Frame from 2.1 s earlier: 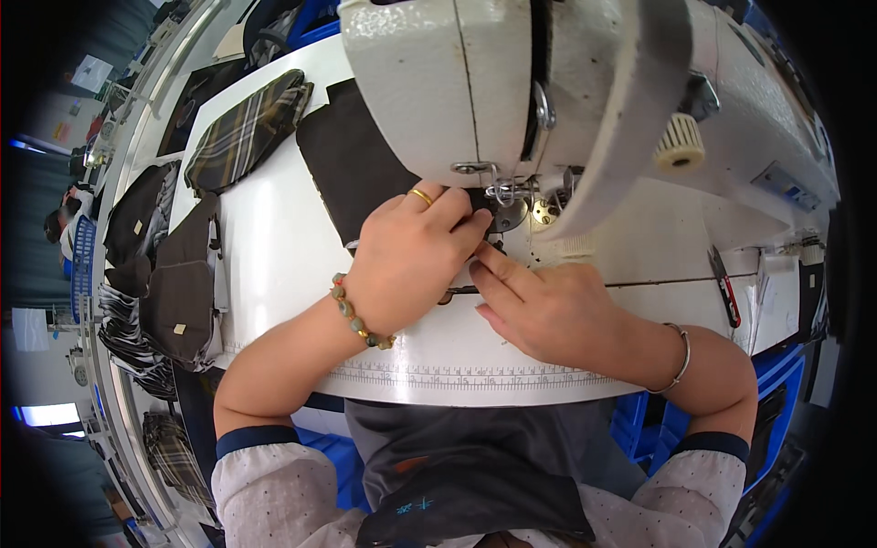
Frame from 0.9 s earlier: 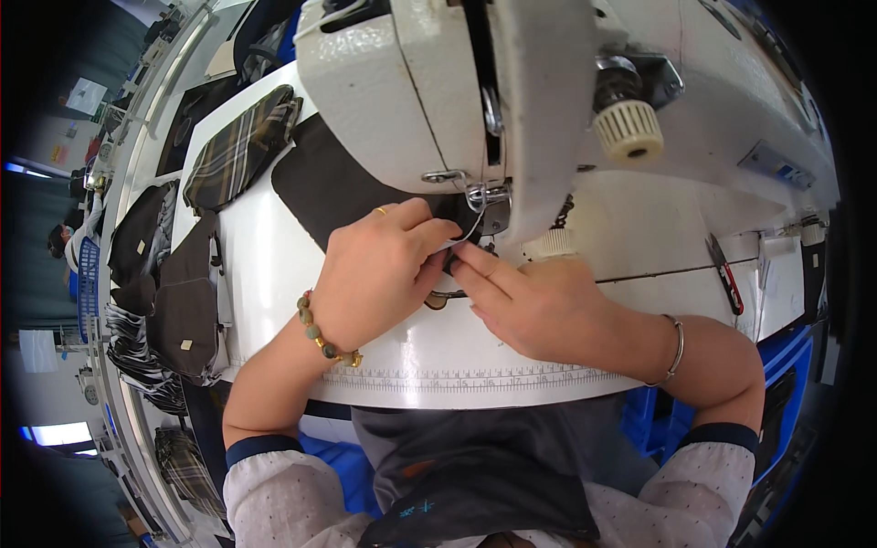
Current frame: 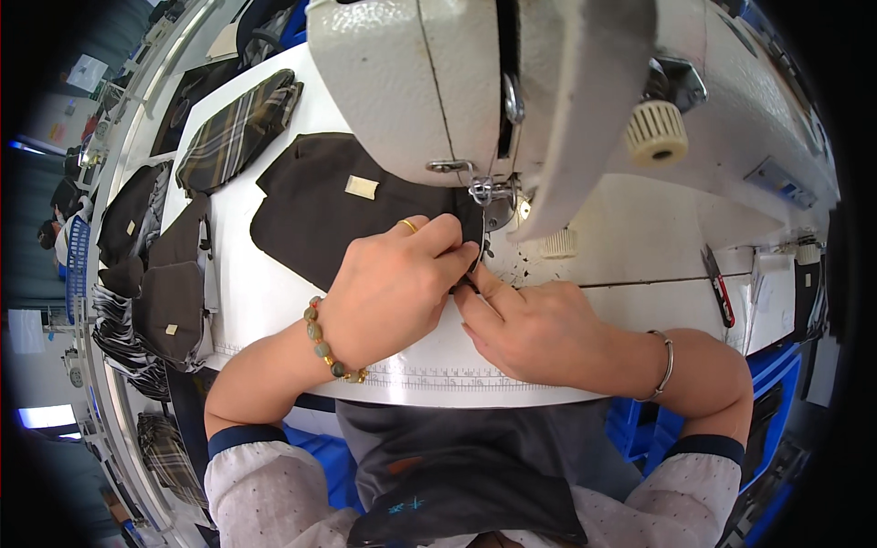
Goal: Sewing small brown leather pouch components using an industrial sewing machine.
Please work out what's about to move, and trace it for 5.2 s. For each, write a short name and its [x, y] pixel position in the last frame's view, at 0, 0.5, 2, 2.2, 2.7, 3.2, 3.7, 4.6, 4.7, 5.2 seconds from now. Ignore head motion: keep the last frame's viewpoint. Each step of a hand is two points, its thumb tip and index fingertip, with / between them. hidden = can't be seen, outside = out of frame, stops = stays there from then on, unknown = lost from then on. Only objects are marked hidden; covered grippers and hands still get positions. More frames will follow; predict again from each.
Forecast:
dark brown pouch panel with plaid underside: [364, 222] [362, 207] [408, 371] [406, 372] [422, 358] [419, 358] [409, 362] [411, 348] stops
left hand: [441, 278]/[469, 248] [451, 258]/[467, 228] [430, 289]/[410, 255] [427, 288]/[410, 261] [436, 314]/[428, 286] [446, 303]/[443, 287] [445, 312]/[451, 295] [436, 288]/[434, 274] stops
right hand: [489, 318]/[481, 294] [481, 302]/[473, 268] [486, 301]/[499, 284] [483, 305]/[498, 292] [486, 297]/[507, 297] [486, 300]/[505, 300] [476, 319]/[498, 315] [482, 302]/[503, 275] [483, 302]/[504, 274] [488, 291]/[502, 276]

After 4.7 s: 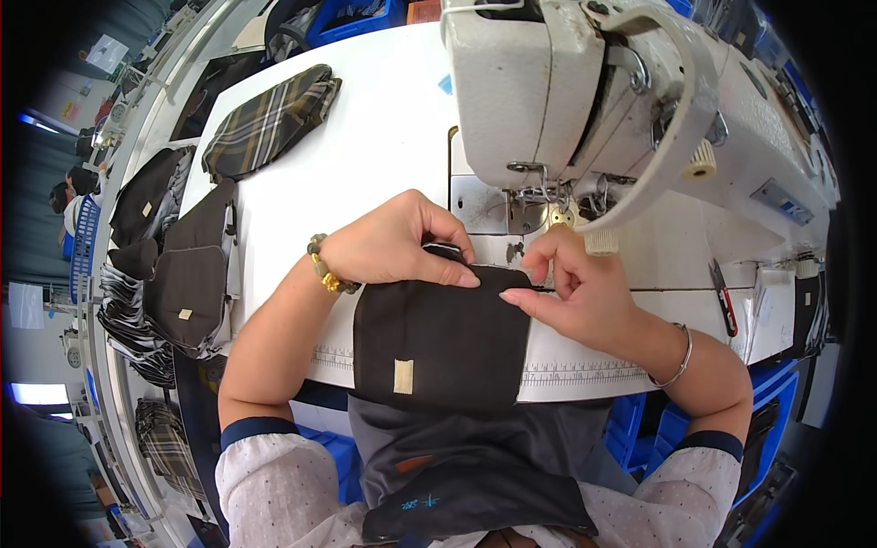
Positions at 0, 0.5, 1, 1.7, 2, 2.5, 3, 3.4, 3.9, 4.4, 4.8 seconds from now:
dark brown pouch panel with plaid underside: [441, 341] [444, 340] [438, 340] [433, 351] [433, 354] [425, 351] [407, 338] [398, 317] [398, 319] [400, 314] [457, 343]
left hand: [467, 287]/[464, 272] [468, 285]/[462, 268] [508, 264]/[463, 268] [485, 306]/[476, 305] [489, 315]/[488, 312] [478, 316]/[445, 310] [453, 293]/[412, 287] [446, 261]/[396, 248] [449, 270]/[424, 266] [472, 241]/[464, 196] [473, 289]/[454, 268]
right hand: [512, 301]/[533, 275] [517, 290]/[531, 277] [512, 278]/[533, 283] [518, 277]/[528, 270] [512, 296]/[518, 289] [516, 293]/[530, 289] [554, 252]/[559, 260] [533, 373]/[534, 378] [536, 365]/[546, 361] [508, 320]/[516, 300] [510, 303]/[536, 293]

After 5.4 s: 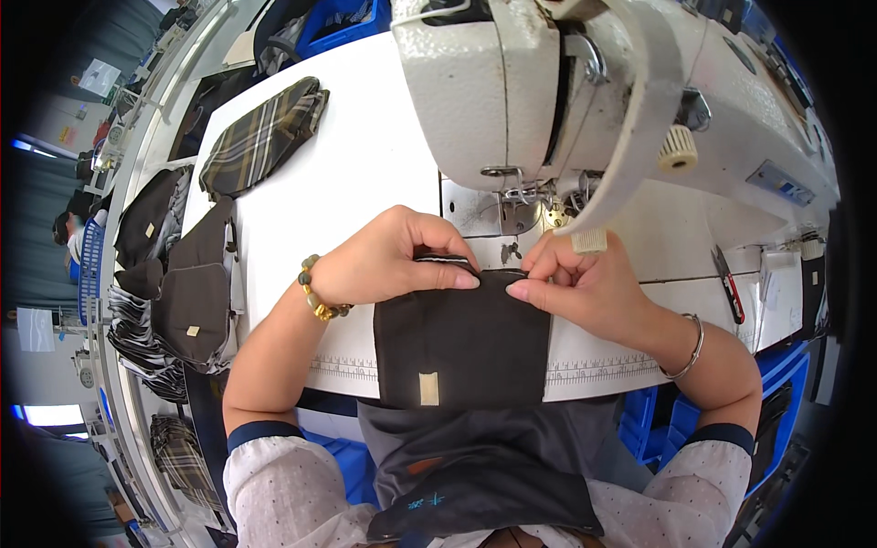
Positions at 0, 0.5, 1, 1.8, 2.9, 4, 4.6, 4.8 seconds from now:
dark brown pouch panel with plaid underside: [462, 342] [469, 351] [464, 354] [435, 344] [387, 208] [382, 211] [426, 287] [429, 279]
left hand: [467, 287]/[470, 272] [470, 306]/[479, 284] [488, 304]/[490, 289] [477, 299]/[485, 288] [478, 220]/[481, 192] [459, 243]/[486, 224] [482, 339]/[493, 262] [478, 414]/[485, 345]
right hand: [517, 291]/[536, 293] [517, 296]/[544, 302] [518, 299]/[541, 296] [524, 302]/[513, 295] [529, 262]/[503, 232] [531, 267]/[535, 263] [527, 267]/[529, 252] [524, 261]/[517, 237]

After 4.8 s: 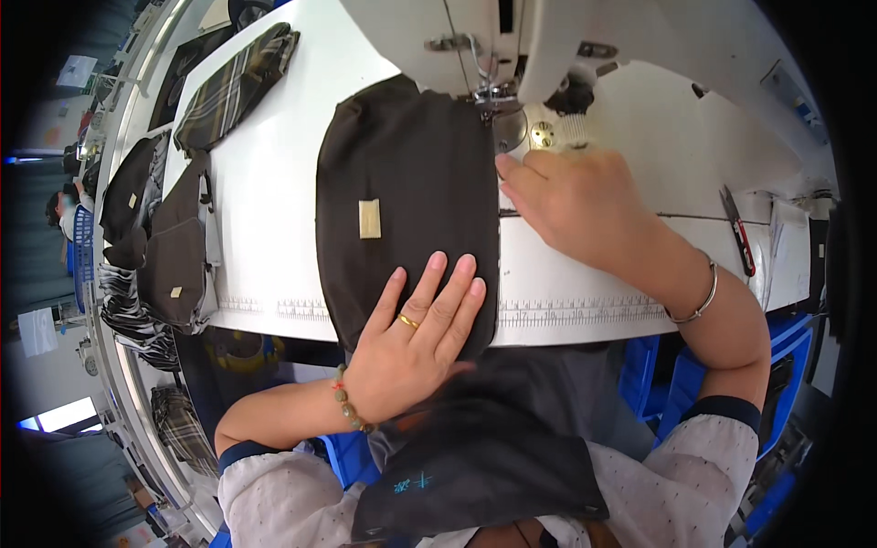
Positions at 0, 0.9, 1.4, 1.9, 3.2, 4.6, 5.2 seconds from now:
dark brown pouch panel with plaid underside: [408, 212] [406, 215] [409, 217] [414, 215] [407, 120] [374, 163] [376, 163]
left hand: [468, 361]/[473, 284] [431, 363]/[448, 349] [414, 328]/[433, 298] [464, 299]/[506, 250] [461, 195]/[485, 168] [481, 221]/[481, 159] [487, 213]/[482, 151]
right hand: [513, 191]/[504, 165] [487, 342]/[488, 340] [496, 351]/[499, 339] [493, 388]/[500, 375] [514, 222]/[496, 189] [513, 196]/[522, 190] [514, 180]/[535, 190]

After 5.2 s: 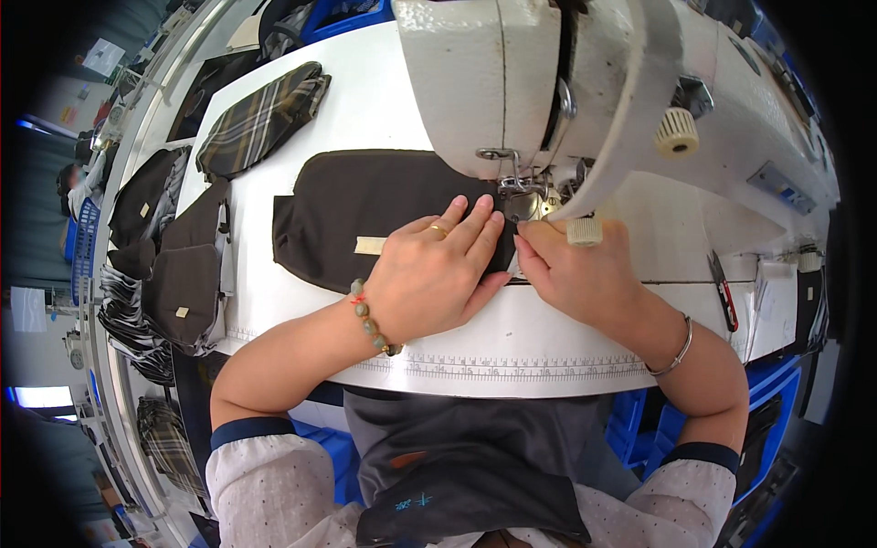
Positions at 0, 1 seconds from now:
dark brown pouch panel with plaid underside: [395, 219] [352, 277]
left hand: [492, 274]/[493, 217] [441, 303]/[446, 281]
right hand: [519, 245]/[537, 254] [496, 291]/[493, 275]

